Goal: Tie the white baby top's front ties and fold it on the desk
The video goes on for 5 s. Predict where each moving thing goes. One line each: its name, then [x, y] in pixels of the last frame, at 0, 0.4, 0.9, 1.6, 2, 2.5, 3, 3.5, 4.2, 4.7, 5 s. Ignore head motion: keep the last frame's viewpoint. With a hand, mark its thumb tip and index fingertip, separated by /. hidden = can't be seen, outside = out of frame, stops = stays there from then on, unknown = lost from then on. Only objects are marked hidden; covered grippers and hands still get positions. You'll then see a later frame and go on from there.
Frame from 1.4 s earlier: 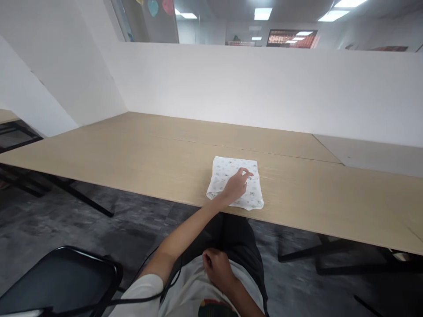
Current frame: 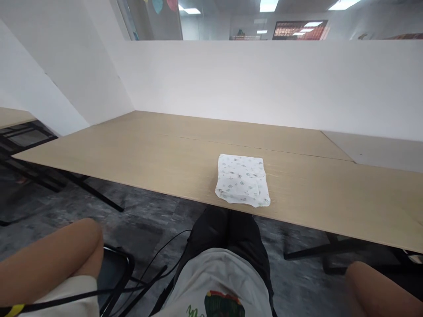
white patterned baby top: [242, 180] [242, 180] [242, 180] [240, 189] [240, 172] [241, 174] [240, 175] [241, 175] [241, 175] [241, 175] [242, 170]

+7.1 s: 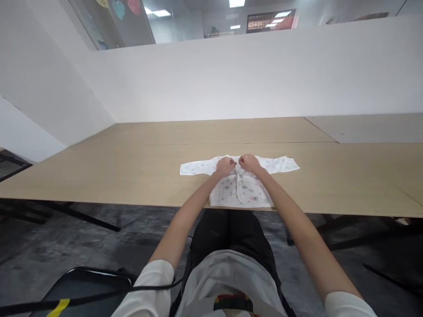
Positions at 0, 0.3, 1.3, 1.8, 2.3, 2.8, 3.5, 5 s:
left hand: [235, 163]/[235, 166] [235, 164]/[236, 165] [236, 163]/[238, 164] [236, 169]/[235, 172] [238, 175]/[236, 174] [237, 172]/[238, 172] [240, 172]/[240, 173] [237, 183]/[240, 182]
right hand: [241, 162]/[240, 164] [240, 163]/[238, 164] [238, 162]/[238, 165] [240, 171]/[241, 173] [240, 173]/[240, 174] [241, 171]/[243, 172] [240, 169]/[244, 172] [242, 184]/[246, 183]

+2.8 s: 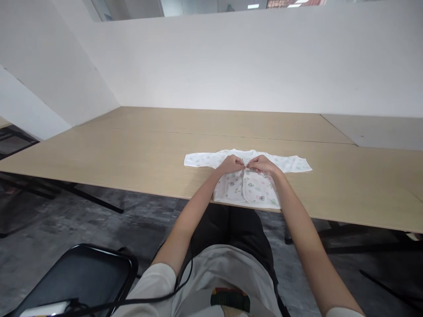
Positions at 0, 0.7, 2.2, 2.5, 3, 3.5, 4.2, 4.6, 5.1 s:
left hand: [243, 168]/[244, 169] [247, 168]/[247, 169] [243, 180]/[246, 179] [245, 181]/[246, 179] [246, 182]/[245, 179] [245, 179]/[245, 179] [237, 159]/[239, 160] [237, 158]/[244, 158] [242, 158]/[244, 158]
right hand: [248, 168]/[249, 169] [247, 165]/[251, 169] [248, 181]/[253, 181] [248, 180]/[250, 181] [247, 180]/[252, 180] [247, 179]/[252, 179] [247, 159]/[256, 164] [239, 157]/[245, 160] [248, 160]/[248, 162]

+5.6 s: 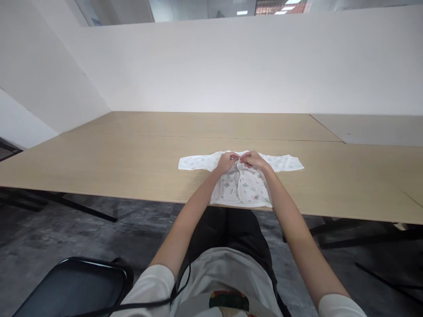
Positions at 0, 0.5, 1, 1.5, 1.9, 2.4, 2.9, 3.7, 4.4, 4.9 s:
left hand: [238, 158]/[240, 158] [237, 157]/[239, 155] [231, 162]/[235, 165] [242, 170]/[241, 170] [239, 169]/[241, 168] [239, 169]/[241, 168] [239, 169]/[239, 165] [236, 170]/[237, 167] [241, 182]/[240, 181] [240, 182]/[243, 181]
right hand: [242, 162]/[241, 161] [241, 160]/[241, 160] [238, 163]/[244, 165] [242, 171]/[249, 170] [243, 170]/[247, 171] [243, 170]/[244, 169] [241, 171]/[243, 171] [240, 170]/[248, 170] [239, 181]/[246, 181] [244, 182]/[248, 181]

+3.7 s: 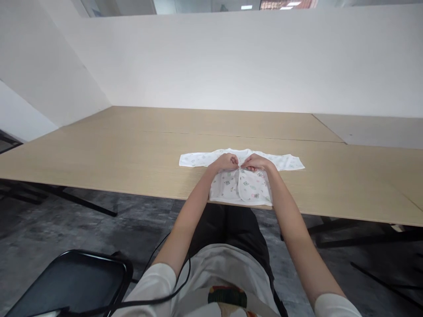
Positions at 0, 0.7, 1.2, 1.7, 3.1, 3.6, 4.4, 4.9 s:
left hand: [237, 168]/[238, 166] [242, 181]/[240, 180] [240, 180]/[243, 179] [241, 178]/[242, 175] [241, 179]/[242, 174] [240, 181]/[241, 174] [242, 179]/[242, 176] [239, 180]/[241, 178]
right hand: [241, 168]/[249, 168] [240, 179]/[247, 180] [244, 180]/[248, 179] [244, 177]/[249, 177] [243, 178]/[243, 179] stops

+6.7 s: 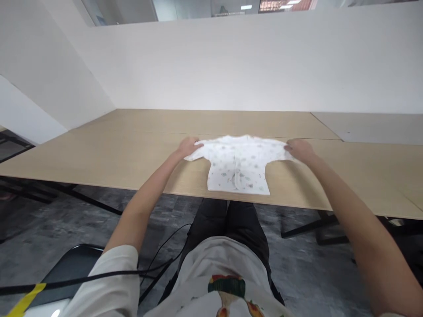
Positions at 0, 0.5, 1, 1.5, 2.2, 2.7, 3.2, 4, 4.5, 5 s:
left hand: [203, 144]/[199, 144] [189, 159]/[189, 159] [177, 161]/[178, 156] [184, 169]/[185, 163] [183, 171]/[190, 168] [185, 169]/[189, 166] [231, 152]/[235, 144] [228, 175]/[233, 170] [219, 176]/[222, 177] [213, 161]/[219, 159]
right hand: [287, 146]/[287, 148] [301, 161]/[301, 162] [315, 170]/[312, 169] [304, 172]/[308, 171] [238, 164]/[236, 164] [220, 192]/[217, 186] [200, 270]/[193, 267] [239, 220]/[233, 220] [269, 181]/[262, 181] [272, 166]/[268, 158]

